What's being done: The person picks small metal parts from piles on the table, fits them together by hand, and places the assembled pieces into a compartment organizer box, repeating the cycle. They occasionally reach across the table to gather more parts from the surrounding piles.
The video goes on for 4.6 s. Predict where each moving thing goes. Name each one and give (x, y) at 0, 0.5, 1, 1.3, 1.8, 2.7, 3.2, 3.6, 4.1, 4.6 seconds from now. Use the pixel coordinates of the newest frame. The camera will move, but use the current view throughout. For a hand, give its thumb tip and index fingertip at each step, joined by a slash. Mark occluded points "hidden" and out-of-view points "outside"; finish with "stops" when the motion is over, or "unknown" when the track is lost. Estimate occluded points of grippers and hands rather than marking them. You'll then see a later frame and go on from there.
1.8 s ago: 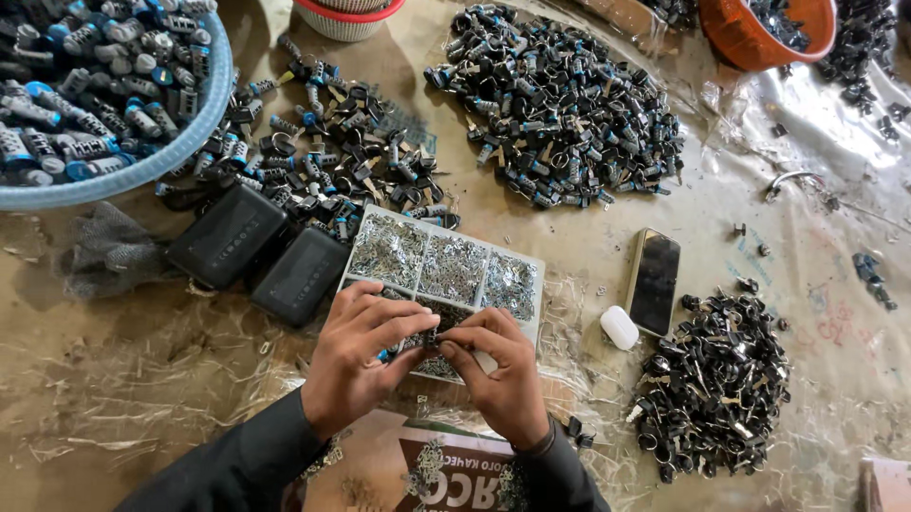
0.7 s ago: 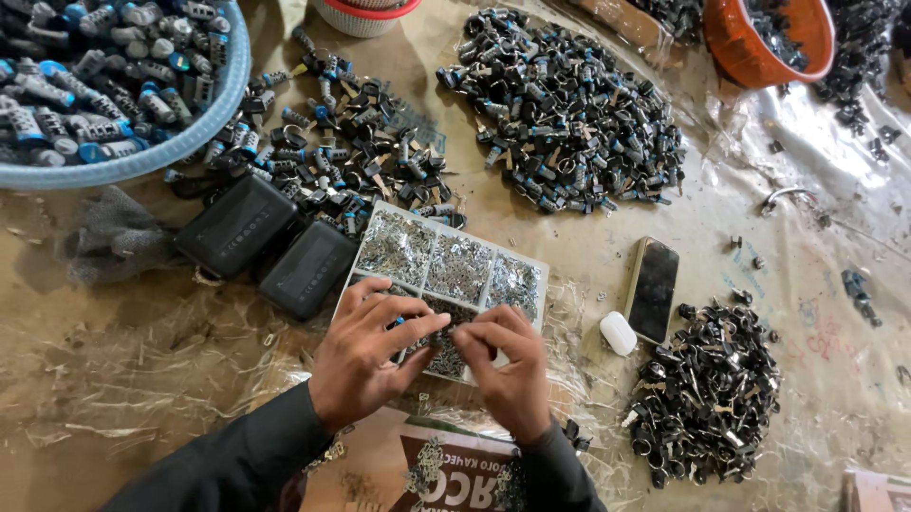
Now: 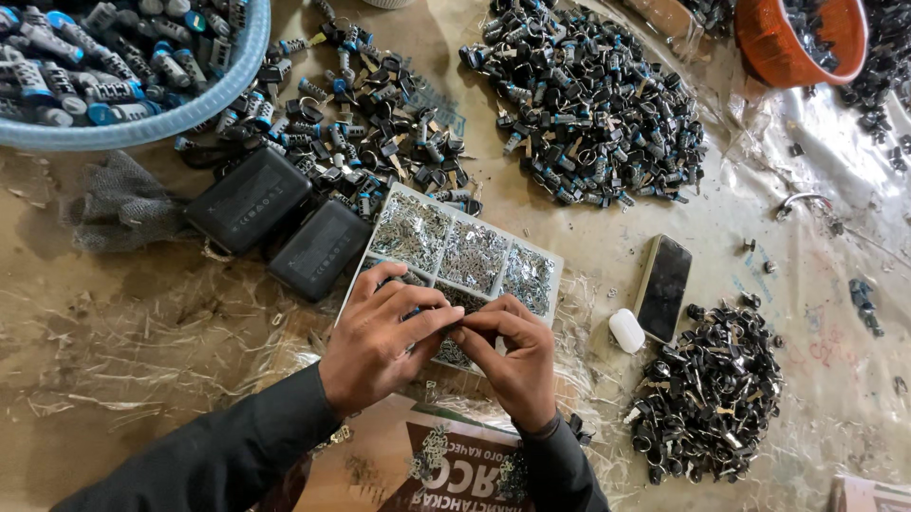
right hand: (456, 335)/(459, 323) (458, 320)/(471, 304) (460, 308)/(464, 300) (461, 320)/(463, 320) (465, 319)/(468, 311) (458, 320)/(458, 317) (458, 319)/(460, 320) (451, 323)/(455, 320) (465, 322)/(460, 318) (457, 329)/(460, 323)

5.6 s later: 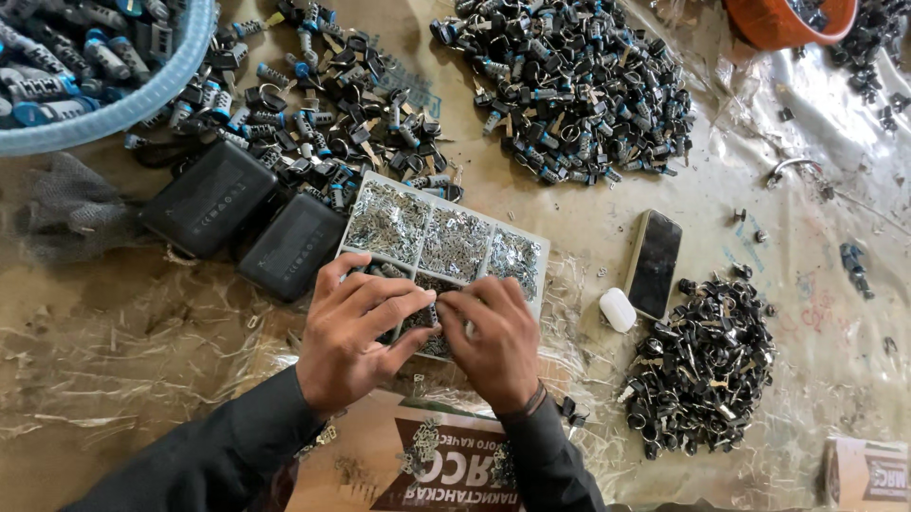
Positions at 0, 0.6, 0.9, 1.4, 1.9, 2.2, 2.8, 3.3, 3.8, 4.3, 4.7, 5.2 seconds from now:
grey lock cylinder with blue cap: (417, 319) (411, 320) (411, 324) (404, 453) outside outside outside outside outside outside outside outside
left hand: (427, 329)/(430, 295) (421, 327)/(424, 296) (425, 334)/(426, 301) (416, 462)/(434, 432) outside outside outside outside outside outside outside outside
right hand: (443, 305)/(447, 295) (442, 322)/(441, 314) (470, 307)/(478, 298) outside/(543, 501) outside outside outside outside outside outside/(453, 502) outside outside

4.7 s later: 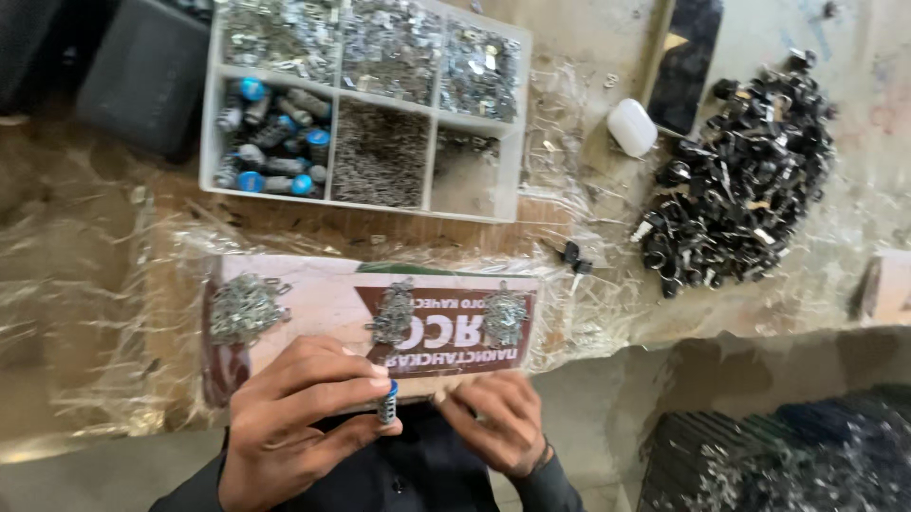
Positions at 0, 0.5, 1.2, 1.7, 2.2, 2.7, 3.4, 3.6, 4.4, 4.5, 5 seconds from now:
grey lock cylinder with blue cap: (389, 402) (443, 417) (438, 402) (445, 408) (440, 396) (454, 397) (460, 405) (449, 400) (438, 405) (439, 410) (439, 398)
left hand: (389, 426)/(378, 382) (432, 444)/(436, 388) (429, 419)/(432, 382) (438, 426)/(443, 388) (442, 418)/(437, 374) (455, 421)/(451, 374) (456, 424)/(456, 385) (446, 420)/(442, 380) (426, 417)/(434, 383) (424, 421)/(434, 386) (425, 420)/(433, 394)
right hand: (451, 414)/(437, 397) (457, 469)/(465, 445) (444, 406)/(449, 395) (455, 415)/(454, 385) (443, 390)/(490, 344) (454, 399)/(504, 356) (481, 419)/(493, 413) (472, 418)/(479, 413) (452, 405)/(462, 397) (449, 407)/(456, 400) (450, 403)/(463, 380)

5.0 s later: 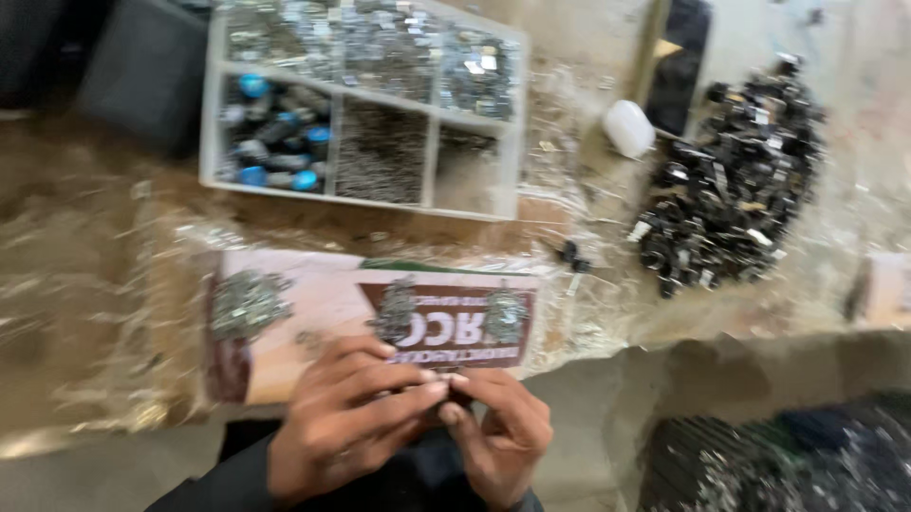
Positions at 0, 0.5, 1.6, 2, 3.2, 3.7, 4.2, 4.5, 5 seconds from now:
grey lock cylinder with blue cap: (440, 394) (310, 402) (403, 403) (409, 399) (257, 354) (376, 373) (416, 371) (424, 367) (421, 364)
left hand: (425, 416)/(433, 388) (315, 410)/(289, 381) (398, 422)/(391, 380) (402, 420)/(402, 378) (274, 371)/(228, 333) (366, 386)/(360, 367) (407, 382)/(407, 359) (415, 383)/(415, 357) (414, 380)/(410, 353)
right hand: (450, 400)/(463, 378) (353, 405)/(371, 367) (418, 414)/(427, 401) (424, 404)/(428, 399) (338, 409)/(348, 384) (382, 391)/(393, 371) (440, 390)/(444, 376) (481, 375)/(475, 369) (471, 372)/(465, 366)

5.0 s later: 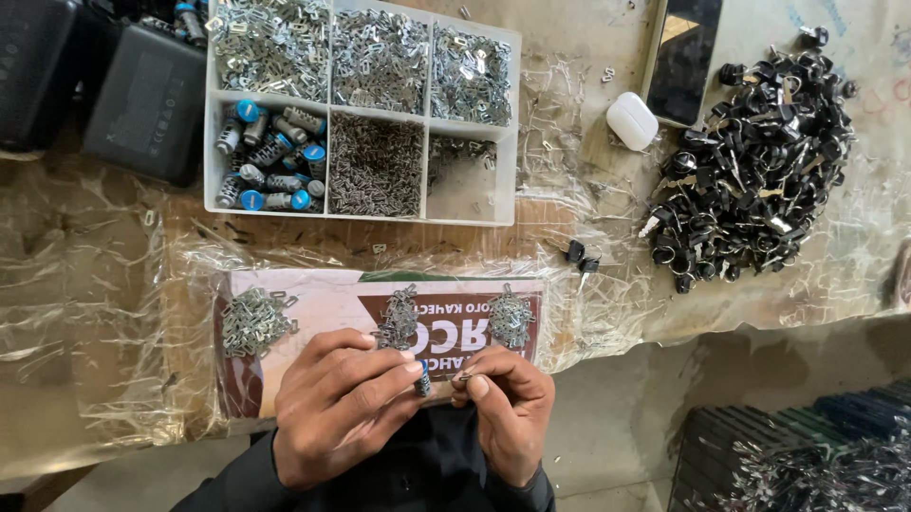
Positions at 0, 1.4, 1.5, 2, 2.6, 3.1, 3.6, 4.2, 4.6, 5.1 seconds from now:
grey lock cylinder with blue cap: (423, 378) (417, 402) (419, 402) (400, 412) (413, 417) (432, 410) (438, 402) (368, 378) (422, 394) (423, 391)
left hand: (418, 393)/(410, 369) (415, 419)/(409, 380) (417, 420)/(411, 380) (401, 430)/(388, 392) (416, 435)/(402, 393) (427, 432)/(427, 391) (428, 419)/(435, 385) (375, 397)/(351, 358) (424, 415)/(412, 373) (426, 412)/(412, 373)
right hand: (477, 380)/(472, 375) (435, 404)/(444, 402) (435, 404)/(444, 400) (434, 398)/(444, 379) (451, 427)/(460, 424) (455, 422)/(465, 415) (454, 412)/(462, 393) (408, 402)/(423, 357) (454, 396)/(474, 394) (459, 405)/(464, 394)

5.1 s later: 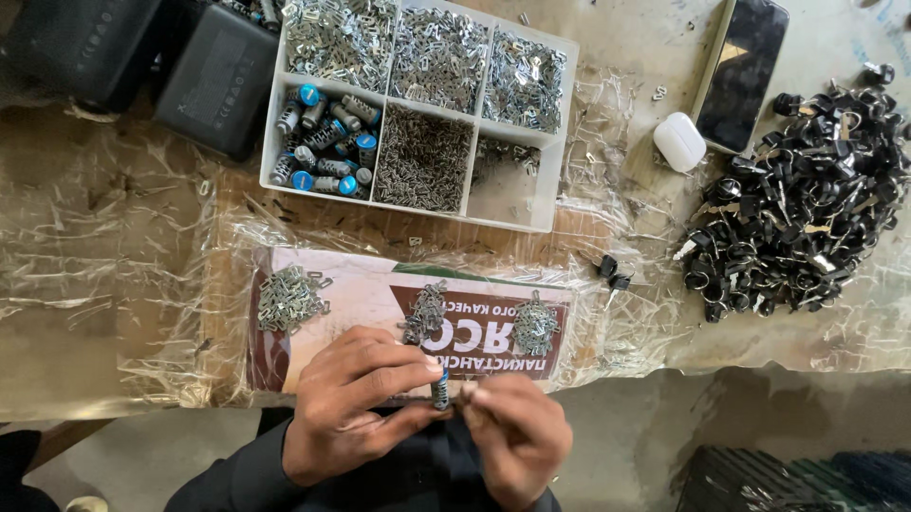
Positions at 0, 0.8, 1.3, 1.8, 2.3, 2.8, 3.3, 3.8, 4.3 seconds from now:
grey lock cylinder with blue cap: (440, 390) (455, 392) (446, 362) (467, 373) (451, 385) (422, 355) hidden hidden hidden
pair of black-headed keys: (612, 273) (616, 275) (618, 276) (518, 357) (501, 384) (467, 347) hidden hidden hidden
left hand: (440, 410)/(432, 369) (440, 409)/(452, 377) (432, 367)/(439, 346) (453, 381)/(464, 357) (433, 384)/(444, 364) (404, 371)/(408, 341) (293, 257)/(277, 224) (344, 103)/(348, 73) (444, 223)/(471, 153)
right hand: (471, 409)/(478, 398) (461, 399)/(467, 372) (611, 285)/(630, 259) (499, 382)/(520, 365) (478, 387)/(494, 369) (455, 355)/(456, 337) (646, 131)/(658, 84) (512, 233)/(517, 194) (474, 196)/(476, 167)

